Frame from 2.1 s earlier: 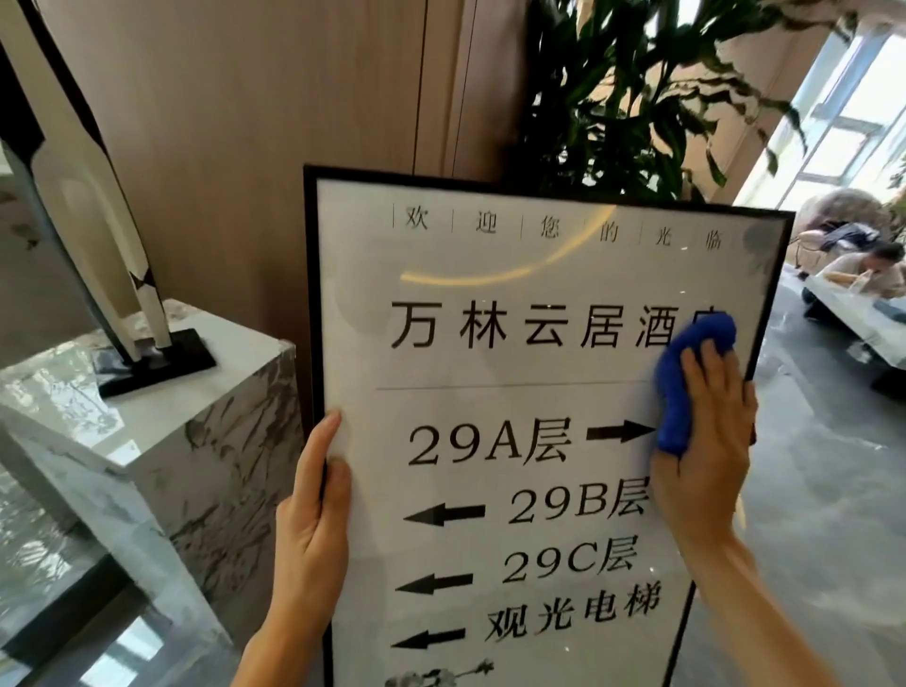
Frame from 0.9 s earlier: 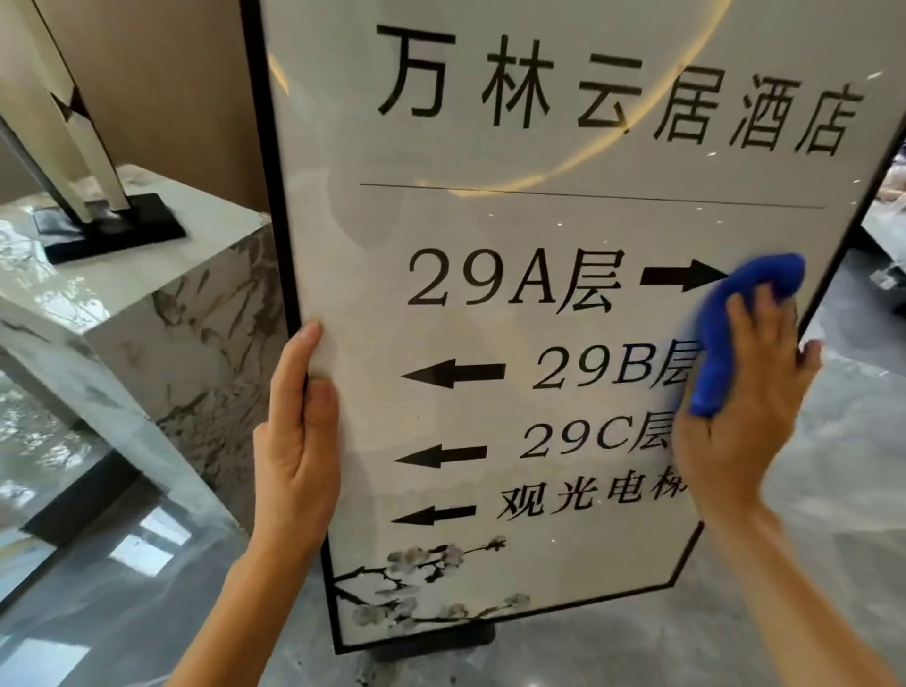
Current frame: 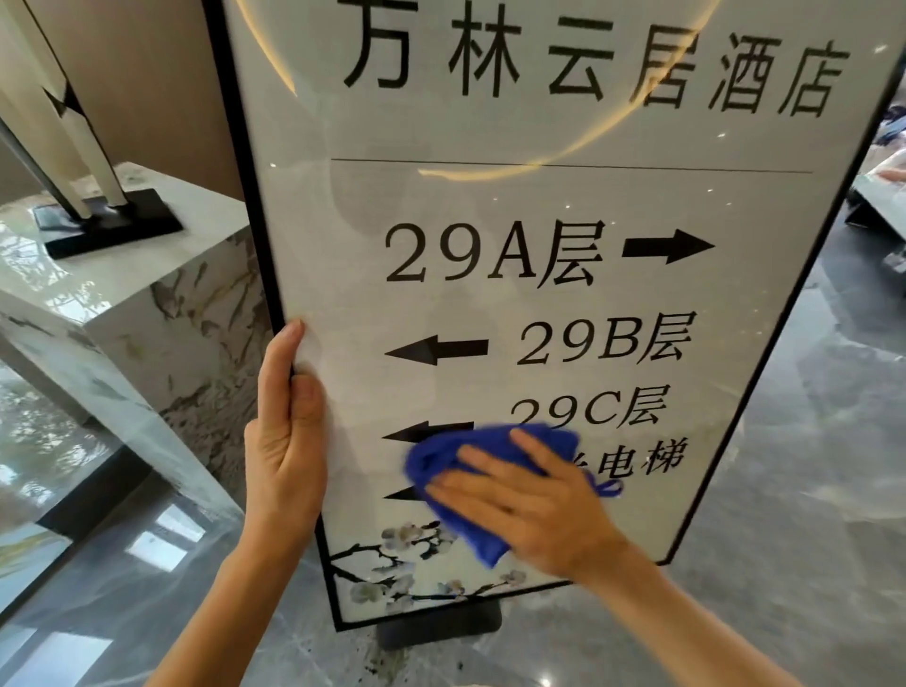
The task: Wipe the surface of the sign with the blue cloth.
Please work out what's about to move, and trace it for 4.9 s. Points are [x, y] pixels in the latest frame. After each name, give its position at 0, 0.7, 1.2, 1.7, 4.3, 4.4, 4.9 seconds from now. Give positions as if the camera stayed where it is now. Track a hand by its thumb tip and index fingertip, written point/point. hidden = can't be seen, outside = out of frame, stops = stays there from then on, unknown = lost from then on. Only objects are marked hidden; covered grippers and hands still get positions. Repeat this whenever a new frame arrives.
blue cloth: [484, 482] [584, 407] [494, 477] [678, 422] outside outside outside
left hand: [308, 374]/[305, 323] [304, 414]/[301, 368] [302, 406]/[295, 359] [312, 460]/[312, 419] [304, 507]/[309, 449] [284, 556]/[327, 513] [572, 686]/[537, 594]
right hand: [476, 490]/[442, 472] [544, 423]/[569, 373] [467, 500]/[460, 457] [647, 442]/[670, 398] outside [502, 674]/outside [742, 596]/[564, 637]

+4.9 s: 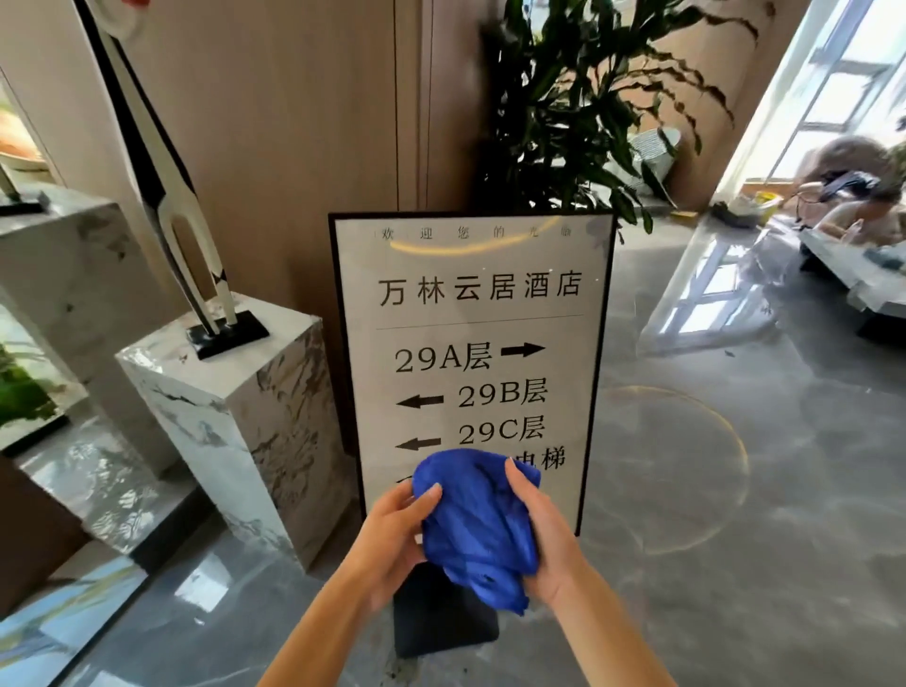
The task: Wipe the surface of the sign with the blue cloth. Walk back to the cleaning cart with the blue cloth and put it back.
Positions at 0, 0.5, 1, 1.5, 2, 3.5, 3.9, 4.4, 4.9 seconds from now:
blue cloth: [474, 524] [494, 466] [508, 419] [514, 373] [510, 345] [451, 500] [522, 661] outside hidden
left hand: [449, 489]/[452, 486] [453, 421]/[459, 430] [465, 383]/[459, 353] [470, 365]/[468, 344] [455, 320]/[454, 306] [401, 463]/[401, 445] [460, 587]/[460, 576] outside unknown
right hand: [499, 466]/[454, 489] [541, 404]/[515, 423] [545, 402]/[536, 364] [560, 358]/[553, 338] [566, 309]/[571, 312] [518, 492]/[523, 492] [617, 682]/outside outside unknown

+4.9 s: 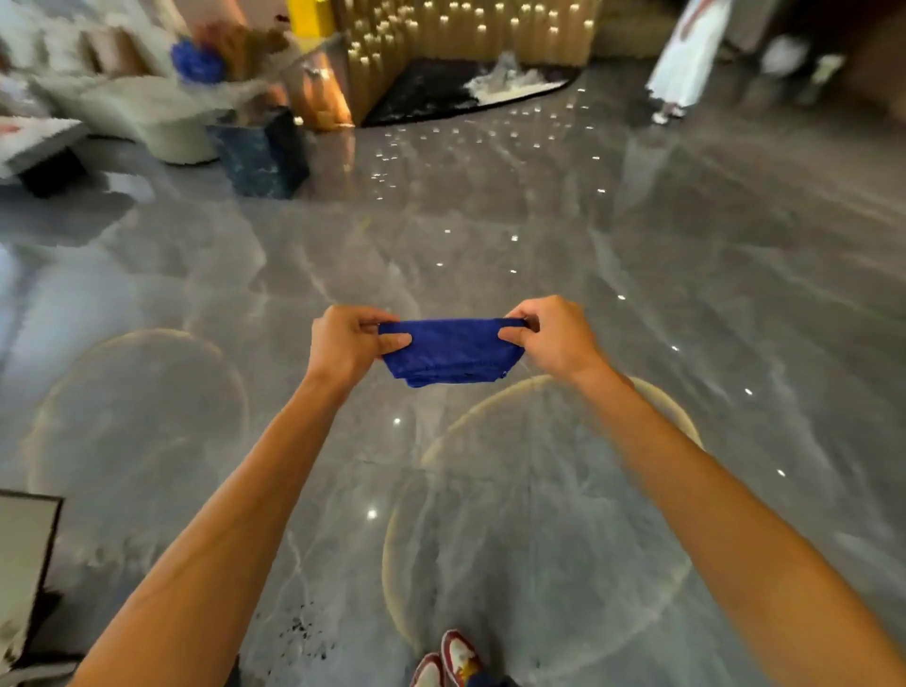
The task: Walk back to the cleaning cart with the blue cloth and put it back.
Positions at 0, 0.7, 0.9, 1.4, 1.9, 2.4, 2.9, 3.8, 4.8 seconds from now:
blue cloth: [453, 350] [768, 472] outside outside outside outside outside hidden hidden
left hand: [406, 341]/[399, 327] [709, 419]/[727, 401] [856, 464]/[893, 451] outside outside outside outside unknown
right hand: [503, 336]/[503, 331] [854, 492]/[856, 494] outside outside outside outside outside unknown

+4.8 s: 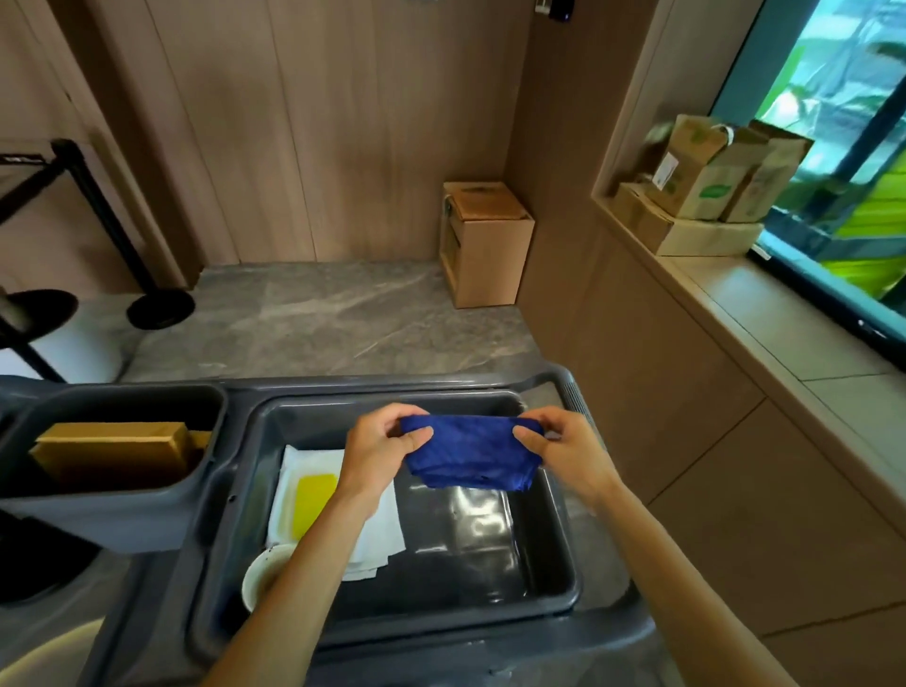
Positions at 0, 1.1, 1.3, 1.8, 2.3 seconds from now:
blue cloth: [471, 450] [449, 486] [449, 492] stops
left hand: [422, 436]/[428, 418] [430, 491]/[425, 460] [430, 491]/[414, 463] [428, 492]/[410, 463] [435, 480]/[425, 456]
right hand: [518, 432]/[513, 426] [484, 500]/[472, 459] [481, 509]/[474, 465] [477, 493]/[475, 466] [454, 481]/[463, 455]

